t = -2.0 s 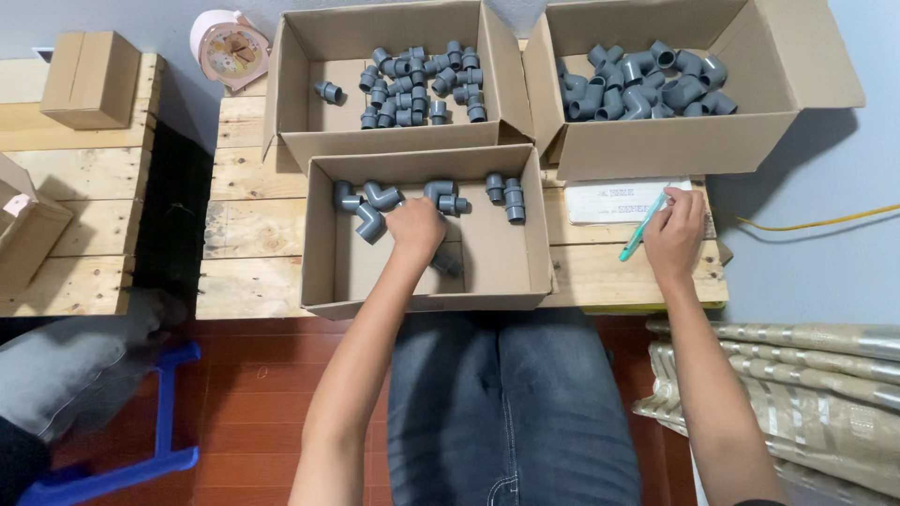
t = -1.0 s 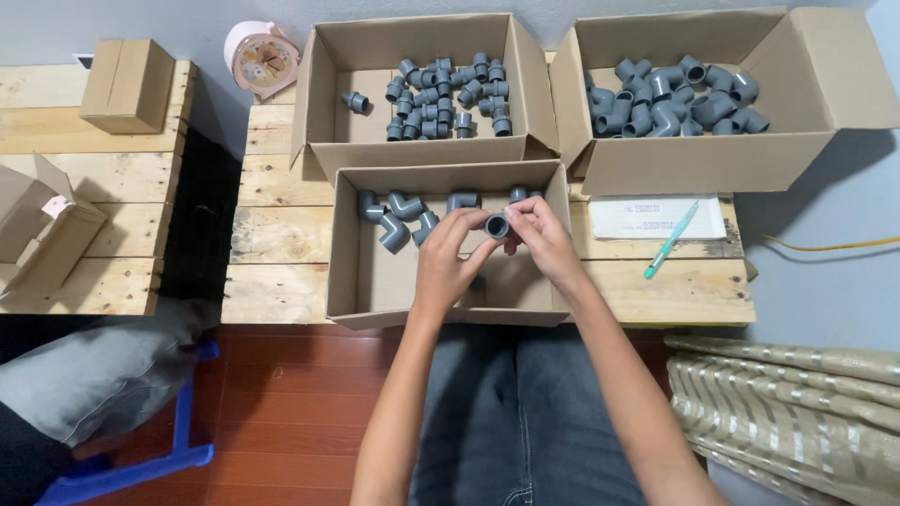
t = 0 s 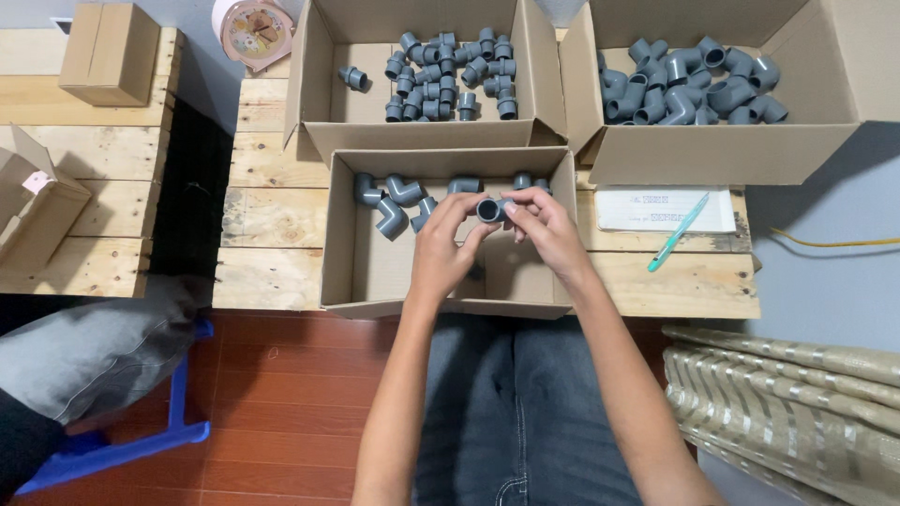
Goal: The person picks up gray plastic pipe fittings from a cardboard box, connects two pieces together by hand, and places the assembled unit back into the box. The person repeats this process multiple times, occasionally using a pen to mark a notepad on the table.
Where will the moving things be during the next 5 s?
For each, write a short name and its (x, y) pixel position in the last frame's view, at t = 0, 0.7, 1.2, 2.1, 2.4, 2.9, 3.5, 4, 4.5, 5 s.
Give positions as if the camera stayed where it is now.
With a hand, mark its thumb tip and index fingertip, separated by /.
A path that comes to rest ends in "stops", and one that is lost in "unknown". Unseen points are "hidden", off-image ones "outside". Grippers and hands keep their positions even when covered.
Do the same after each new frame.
gray plastic elbow fitting: (494, 209) (497, 220) (494, 215) (495, 218) (494, 219) (497, 217) (490, 198) (485, 183) stops
left hand: (496, 222)/(489, 196) (498, 231)/(499, 201) (496, 231)/(494, 200) (495, 233)/(492, 204) (492, 232)/(485, 203) (495, 235)/(488, 210) (486, 214)/(476, 181) (479, 200)/(479, 170) (481, 201)/(475, 170) (485, 204)/(481, 163)
right hand: (510, 208)/(503, 194) (506, 215)/(493, 196) (494, 231)/(499, 194) (493, 237)/(497, 204) (491, 237)/(498, 205) (490, 234)/(495, 203) (499, 213)/(504, 181) (491, 199)/(494, 171) (495, 201)/(492, 169) (497, 192)/(495, 170)

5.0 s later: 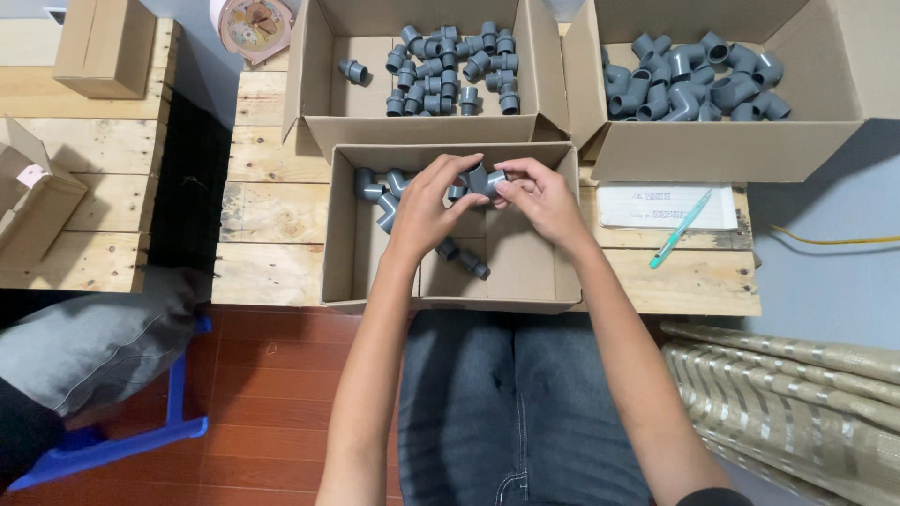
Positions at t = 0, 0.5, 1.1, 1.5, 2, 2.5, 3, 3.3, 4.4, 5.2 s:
gray plastic elbow fitting: (482, 180) (484, 177) (493, 182) (498, 180) (502, 184) (510, 214) (505, 225) (503, 222) (498, 225) (499, 217)
left hand: (486, 198)/(482, 156) (490, 199)/(477, 141) (493, 198)/(485, 157) (495, 205)/(488, 159) (499, 206)/(500, 168) (500, 235)/(501, 196) (501, 242)/(506, 214) (502, 239)/(502, 209) (491, 236)/(494, 211) (503, 251)/(490, 202)
right hand: (498, 185)/(496, 163) (509, 173)/(498, 162) (517, 173)/(511, 172) (515, 173)/(512, 161) (520, 172)/(514, 162) (508, 220)/(507, 200) (521, 206)/(503, 216) (522, 205)/(506, 216) (520, 215)/(507, 214) (523, 207)/(514, 213)

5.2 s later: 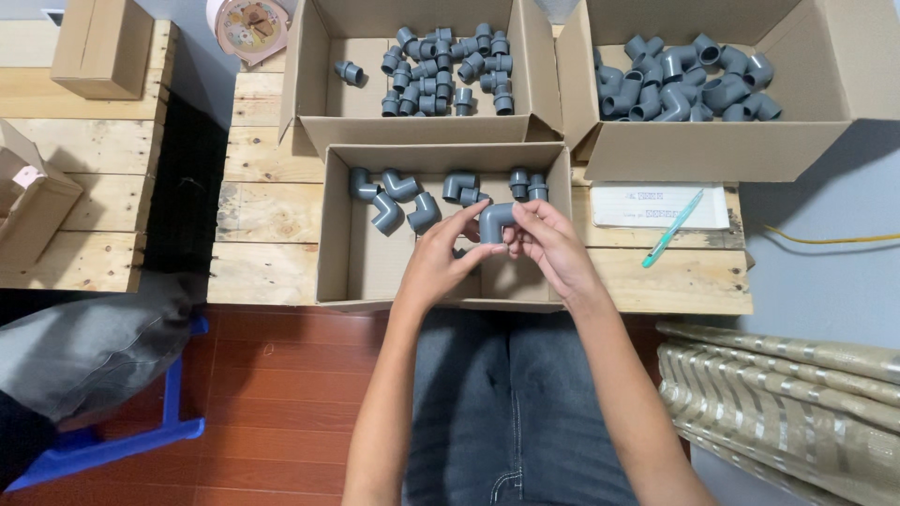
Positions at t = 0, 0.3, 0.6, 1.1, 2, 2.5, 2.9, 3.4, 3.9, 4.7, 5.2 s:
left hand: (497, 253)/(485, 204) (499, 254)/(487, 201) (497, 252)/(488, 200) (498, 254)/(490, 201) (495, 249)/(492, 204) (499, 253)/(501, 217) (499, 242)/(495, 208) (491, 232)/(489, 211) (483, 230)/(484, 204) (486, 239)/(479, 201) (483, 245)/(483, 219)
right hand: (518, 209)/(509, 215) (517, 209)/(510, 213) (514, 214)/(513, 213) (513, 211)/(512, 213) (520, 205)/(503, 210) (513, 211)/(504, 213) (507, 220)/(505, 207) (502, 229)/(501, 206) (505, 225)/(500, 207) (505, 227)/(500, 202) (505, 221)/(489, 213)

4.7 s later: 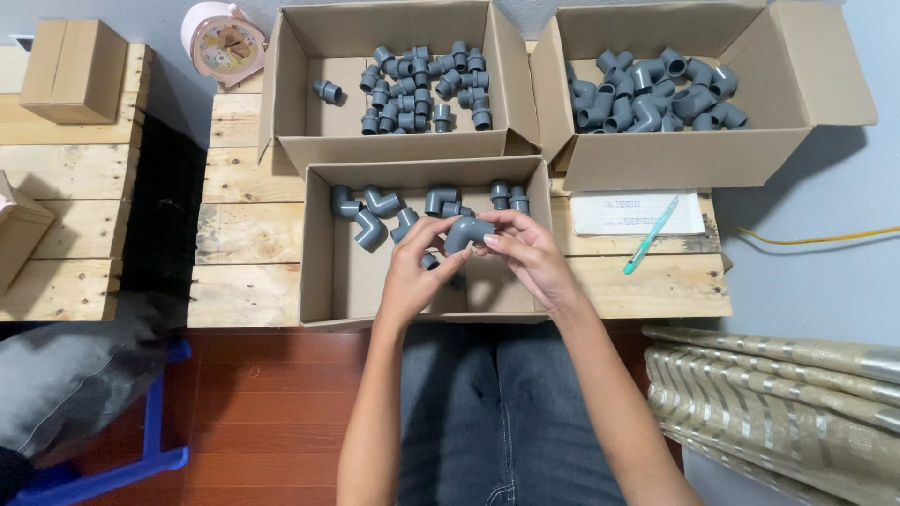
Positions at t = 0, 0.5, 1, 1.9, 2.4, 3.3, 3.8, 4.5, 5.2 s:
gray plastic elbow fitting: (465, 233) (464, 247) (465, 254) (468, 243) (475, 239) (479, 231) hidden hidden hidden
green pen: (651, 236) (651, 236) (651, 236) (651, 236) (651, 236) (651, 236) (651, 236) (651, 236) (726, 216)
left hand: (468, 252)/(460, 215) (466, 259)/(464, 233) (458, 254)/(466, 239) (446, 252)/(466, 230) (467, 246)/(468, 219) (466, 250)/(462, 218) (502, 295)/(512, 288) (568, 349)/(583, 343) (651, 294)/(640, 259)
right hand: (487, 240)/(481, 215) (486, 234)/(471, 227) (479, 245)/(469, 227) (473, 258)/(478, 229) (479, 252)/(490, 243) (487, 239)/(490, 215) (645, 129)/(653, 112) (657, 190)/(670, 182) (703, 203)/(700, 203)

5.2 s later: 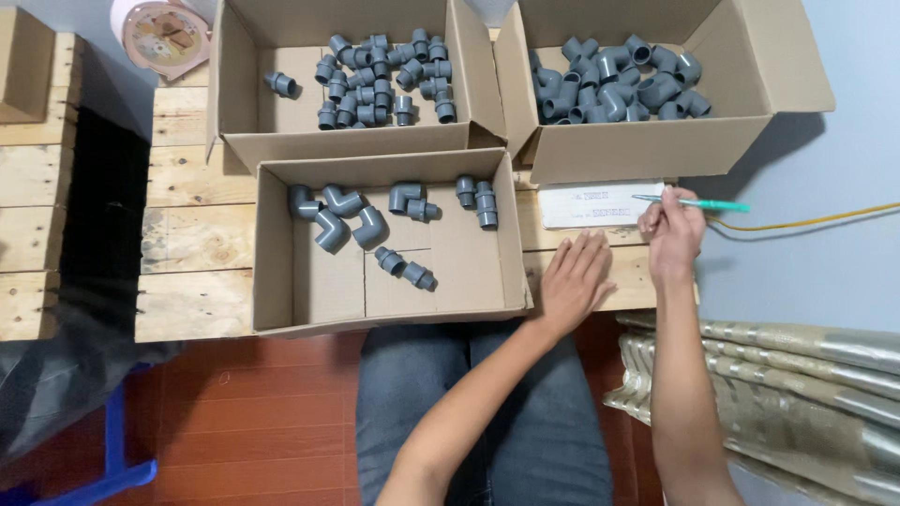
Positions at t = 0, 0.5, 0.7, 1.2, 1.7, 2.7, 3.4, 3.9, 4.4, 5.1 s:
green pen: (690, 202) (687, 201) (678, 201) (674, 210) (613, 211) stops
gray plastic elbow fitting: (402, 194) (402, 194) (402, 194) (402, 194) (402, 194) (404, 196) (444, 190) (438, 197) hidden hidden
gray straight threaded adapter: (423, 211) (423, 211) (423, 211) (423, 211) (423, 211) (423, 211) hidden hidden (446, 233) (450, 238)
left hand: (620, 282)/(609, 247) (617, 270)/(603, 238) (614, 269)/(600, 237) (609, 271)/(600, 242) (480, 262)/(478, 239) (421, 231)/(417, 191) (454, 231)/(453, 191) (444, 216)/(434, 189) (443, 255)/(440, 221) (446, 257)/(439, 230)
right hand: (669, 188)/(667, 189) (654, 192)/(655, 203) (647, 191)/(648, 204) (649, 196)/(648, 204) (649, 211)/(640, 194) (649, 209)/(643, 194) (650, 210)/(642, 195) (640, 209)/(634, 194) (471, 214)/(438, 229) (474, 218)/(458, 223)

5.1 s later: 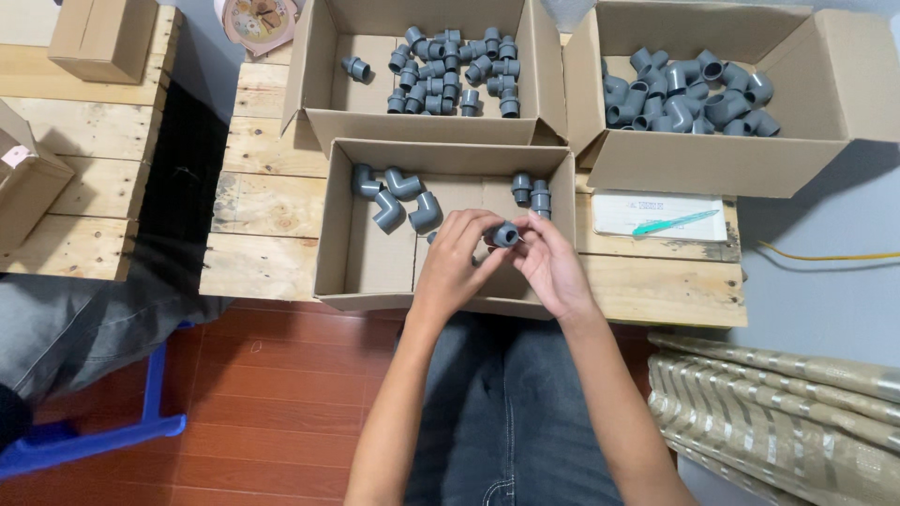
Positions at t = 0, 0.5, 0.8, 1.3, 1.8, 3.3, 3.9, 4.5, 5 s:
right hand: (533, 215)/(516, 220) (528, 222)/(526, 210) (527, 223)/(533, 208) (516, 226)/(522, 205) (520, 220)/(511, 210) (525, 225)/(533, 206) (515, 223)/(506, 213) (522, 224)/(520, 210) (530, 222)/(535, 207)

